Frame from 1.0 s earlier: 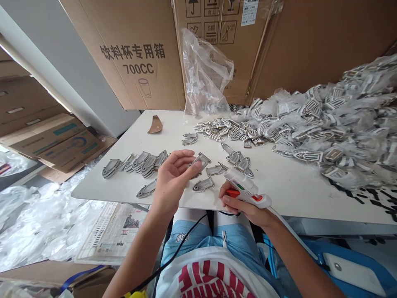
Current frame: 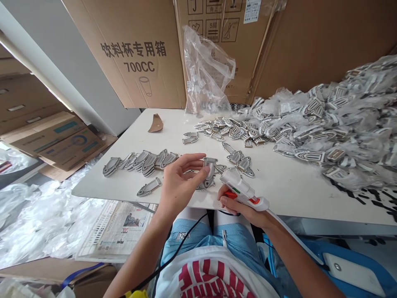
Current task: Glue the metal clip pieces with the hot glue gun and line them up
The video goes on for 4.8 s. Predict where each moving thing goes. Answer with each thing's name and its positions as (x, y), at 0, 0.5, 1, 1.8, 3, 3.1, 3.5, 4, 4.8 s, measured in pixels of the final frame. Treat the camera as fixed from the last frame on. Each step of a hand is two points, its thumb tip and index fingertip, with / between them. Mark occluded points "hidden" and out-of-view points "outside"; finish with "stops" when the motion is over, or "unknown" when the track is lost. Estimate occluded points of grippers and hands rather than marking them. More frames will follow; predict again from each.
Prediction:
white hot glue gun with red trigger: (242, 188) (243, 188) (244, 190) (245, 191) (242, 187) (242, 187) (242, 187) (249, 182) (248, 179)
pointed silver metal clip piece: (209, 171) (212, 176) (213, 178) (213, 179) (205, 173) (205, 174) (206, 169) (204, 166) (204, 170)
left hand: (211, 169)/(207, 157) (212, 172)/(210, 161) (214, 173)/(211, 162) (215, 174)/(211, 162) (208, 176)/(215, 172) (208, 177)/(215, 172) (208, 171)/(209, 162) (204, 163)/(201, 153) (201, 168)/(210, 161)
right hand: (222, 198)/(222, 202) (222, 198)/(223, 205) (221, 195)/(224, 207) (221, 196)/(225, 207) (221, 193)/(220, 202) (221, 193)/(220, 202) (221, 193)/(218, 199) (227, 189)/(223, 193) (227, 186)/(225, 191)

